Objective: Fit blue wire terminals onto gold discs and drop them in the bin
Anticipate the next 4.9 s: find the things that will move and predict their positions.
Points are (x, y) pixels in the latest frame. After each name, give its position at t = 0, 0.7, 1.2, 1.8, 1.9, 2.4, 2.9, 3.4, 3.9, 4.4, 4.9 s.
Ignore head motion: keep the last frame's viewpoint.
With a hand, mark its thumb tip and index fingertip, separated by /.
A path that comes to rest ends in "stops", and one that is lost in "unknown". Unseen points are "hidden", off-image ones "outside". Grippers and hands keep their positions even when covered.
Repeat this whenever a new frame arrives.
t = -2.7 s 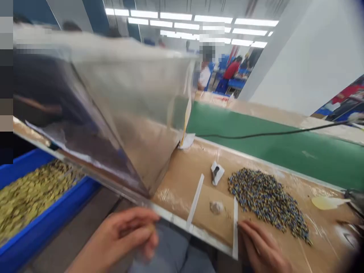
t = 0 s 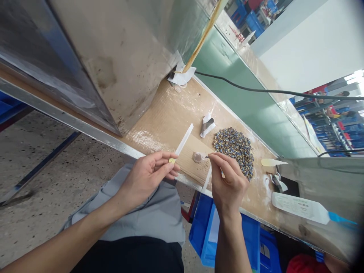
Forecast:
gold disc: (172, 161) (172, 161) (182, 174) (188, 180) (187, 179) (188, 182) (187, 181) (192, 186) (197, 187) (200, 191) (204, 195)
blue wire terminal: (206, 157) (210, 155) (205, 173) (193, 181) (193, 180) (192, 183) (189, 185) (195, 190) (198, 192) (193, 191) (204, 200)
left hand: (176, 163)/(179, 156) (176, 162)/(178, 157) (186, 178)/(190, 169) (192, 185)/(200, 171) (192, 185)/(201, 171) (189, 186)/(198, 176) (184, 186)/(196, 176) (188, 190)/(198, 185) (191, 192)/(203, 187) (187, 189)/(198, 186) (204, 197)/(205, 190)
right hand: (215, 160)/(208, 158) (218, 157)/(210, 154) (214, 177)/(210, 175) (203, 186)/(196, 184) (202, 187)/(196, 184) (201, 191)/(195, 187) (198, 195)/(191, 191) (203, 202)/(200, 198) (201, 206)/(201, 203) (194, 209)/(191, 205) (209, 209)/(218, 204)

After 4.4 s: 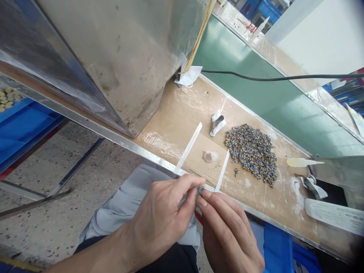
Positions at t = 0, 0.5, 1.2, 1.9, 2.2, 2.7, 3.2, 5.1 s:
gold disc: (209, 190) (214, 195) (245, 227) (236, 226) hidden hidden hidden hidden
blue wire terminal: (200, 190) (214, 200) (246, 235) (235, 228) hidden hidden hidden hidden
left hand: (194, 188)/(206, 185) (214, 198)/(216, 191) (244, 230)/(242, 209) (244, 247)/(228, 223) (240, 246)/(226, 223) (229, 241)/(219, 217) (230, 241)/(219, 217) unknown
right hand: (203, 208)/(197, 204) (220, 210)/(228, 205) (249, 230)/(252, 227) (235, 228)/(232, 226) (218, 217)/(219, 217) (217, 213)/(217, 213) (227, 218)/(226, 219) (236, 181)/(233, 176)

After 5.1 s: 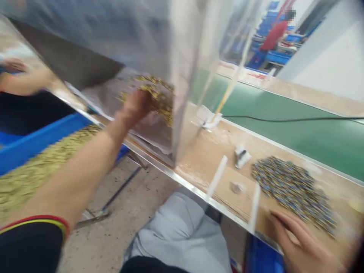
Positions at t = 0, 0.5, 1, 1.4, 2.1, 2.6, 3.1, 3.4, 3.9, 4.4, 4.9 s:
gold disc: hidden hidden (198, 218) (208, 218) (208, 216) (210, 214) (217, 208) (221, 209) (222, 206) (224, 207) (224, 208)
blue wire terminal: hidden (269, 207) (247, 186) (243, 184) (243, 184) (246, 182) (249, 196) (244, 205) (239, 209) (230, 208) (229, 209)
right hand: (269, 214)/(266, 209) (280, 212)/(274, 207) (255, 188)/(248, 185) (251, 186)/(243, 184) (251, 188)/(242, 184) (253, 185)/(246, 181) (255, 198)/(253, 195) (251, 208)/(249, 206) (246, 212)/(245, 211) (237, 212)/(235, 210) (236, 213)/(234, 211)

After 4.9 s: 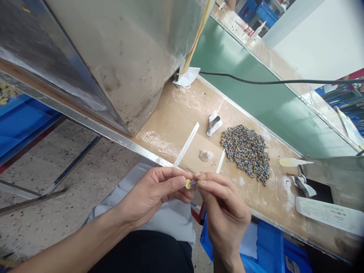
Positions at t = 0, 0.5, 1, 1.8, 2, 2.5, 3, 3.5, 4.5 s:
gold disc: (188, 184) (188, 185) (190, 183) (191, 181) (193, 183) (209, 203) (234, 238) hidden hidden
blue wire terminal: (193, 184) (192, 186) (192, 186) (190, 187) (192, 188) (209, 210) (233, 244) hidden hidden
left hand: (190, 178)/(194, 179) (192, 179)/(194, 185) (194, 183)/(198, 182) (188, 182)/(196, 179) (190, 185)/(197, 175) (204, 200)/(209, 187) (234, 241)/(225, 213) (249, 253)/(233, 226) (229, 229)/(215, 209)
right hand: (201, 187)/(199, 187) (201, 190)/(196, 190) (199, 196)/(192, 194) (189, 205)/(184, 198) (194, 202)/(191, 197) (218, 205)/(215, 203) (243, 242)/(241, 238) (250, 240)/(245, 231) (213, 219)/(215, 218)

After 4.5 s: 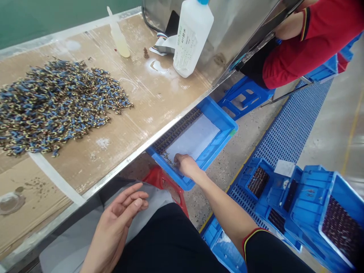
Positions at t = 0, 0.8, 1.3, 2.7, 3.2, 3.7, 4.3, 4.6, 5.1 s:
left hand: (142, 197)/(139, 184) (136, 205)/(134, 191) (135, 207)/(134, 193) (140, 203)/(138, 190) stops
right hand: (173, 166)/(175, 161) (169, 157)/(171, 152) (165, 156)/(167, 152) (166, 163)/(168, 160) (167, 157)/(169, 155) (164, 156)/(167, 152) (165, 156)/(167, 153) (168, 158)/(170, 154) (173, 163)/(175, 159)

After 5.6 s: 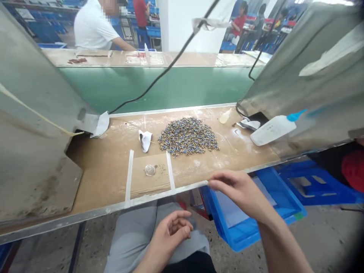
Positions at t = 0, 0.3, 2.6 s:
blue wire terminal: hidden (173, 155) (178, 172)
left hand: (193, 226)/(193, 217) (148, 236)/(156, 224) (108, 210)/(118, 201)
right hand: (213, 183)/(211, 187) (177, 155)/(178, 158) (180, 174)/(175, 172)

